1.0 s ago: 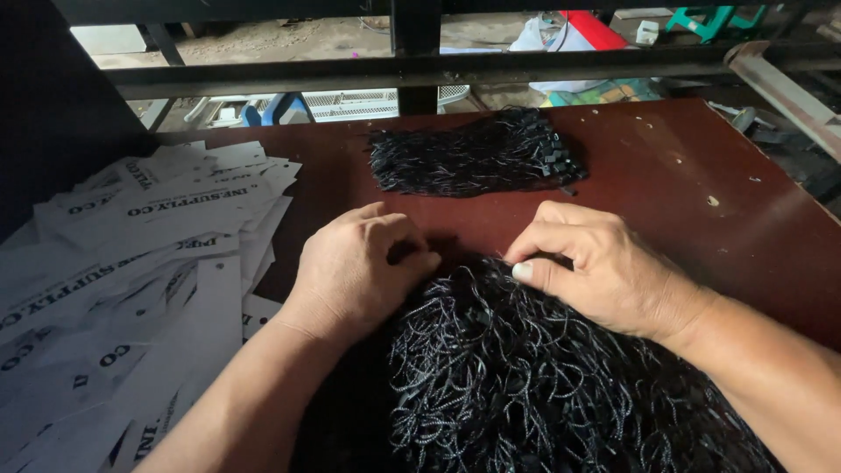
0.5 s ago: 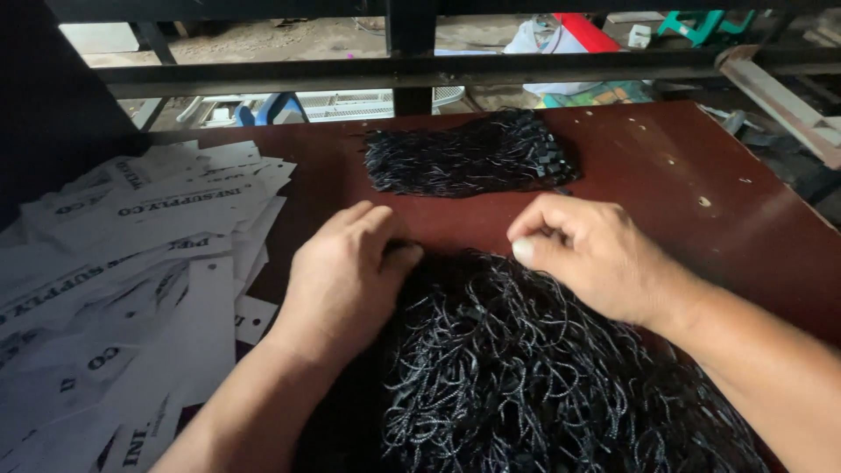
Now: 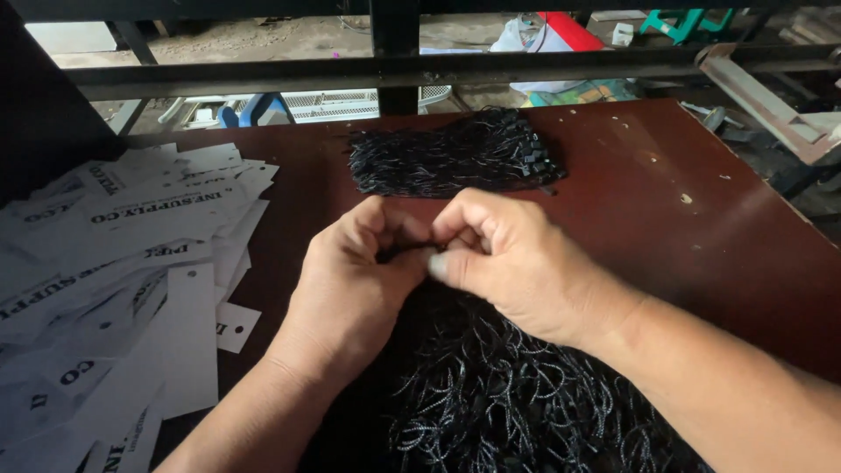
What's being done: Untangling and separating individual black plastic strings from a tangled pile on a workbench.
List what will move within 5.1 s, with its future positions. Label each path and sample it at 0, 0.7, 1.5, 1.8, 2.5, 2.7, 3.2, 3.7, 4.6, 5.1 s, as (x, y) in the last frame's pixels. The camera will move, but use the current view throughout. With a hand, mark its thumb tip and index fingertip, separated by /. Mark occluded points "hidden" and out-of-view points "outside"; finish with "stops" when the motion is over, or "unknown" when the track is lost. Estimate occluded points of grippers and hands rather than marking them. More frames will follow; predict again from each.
black plastic tag string: (423, 247) (489, 248) (516, 232) (533, 224) (530, 236) (515, 218) (467, 215) (460, 197) (467, 196) (468, 197)
left hand: (433, 260)/(427, 249) (425, 250)/(410, 259) (491, 240)/(456, 170) (474, 286)/(465, 302) (529, 273)/(515, 283) (444, 240)/(452, 249) (345, 231)/(360, 237) (364, 199)/(355, 209) (348, 189)/(350, 201) (389, 272)/(395, 271)
right hand: (429, 262)/(434, 251) (516, 239)/(499, 243) (536, 221)/(533, 217) (587, 181)/(558, 176) (540, 206)/(532, 199) (588, 191)/(585, 194) (578, 205)/(573, 210) (559, 195)/(554, 203) (573, 175)/(574, 175) (560, 204)/(555, 211)

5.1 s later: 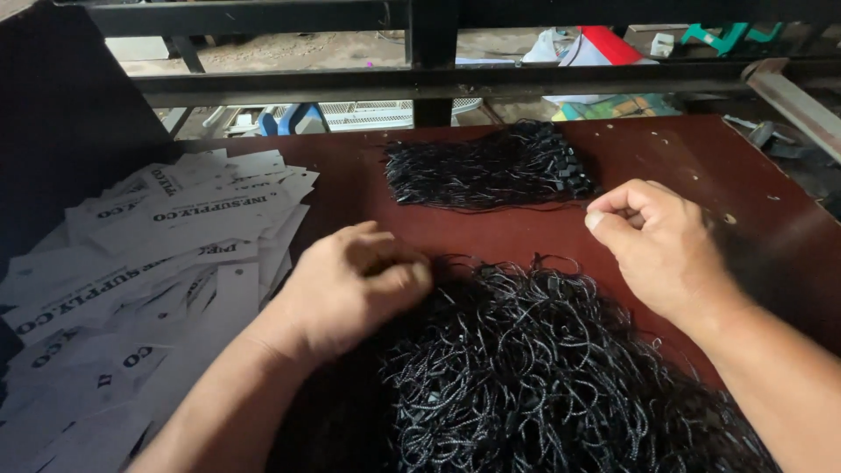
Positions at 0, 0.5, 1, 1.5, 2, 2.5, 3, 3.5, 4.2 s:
left hand: (425, 278)/(430, 277) (434, 267)/(404, 288) (439, 259)/(425, 269) (437, 280)/(432, 289) (445, 301)/(438, 284) (428, 312)/(435, 287) (440, 272)/(428, 279) (432, 279)/(437, 270) (369, 235)/(385, 229)
right hand: (597, 219)/(592, 225) (559, 258)/(543, 244) (570, 247)/(556, 238) (553, 283)/(543, 268) (579, 247)/(576, 253) (577, 248)/(569, 249) (549, 294)/(545, 271) (562, 253)/(562, 265) (493, 265)/(477, 238)

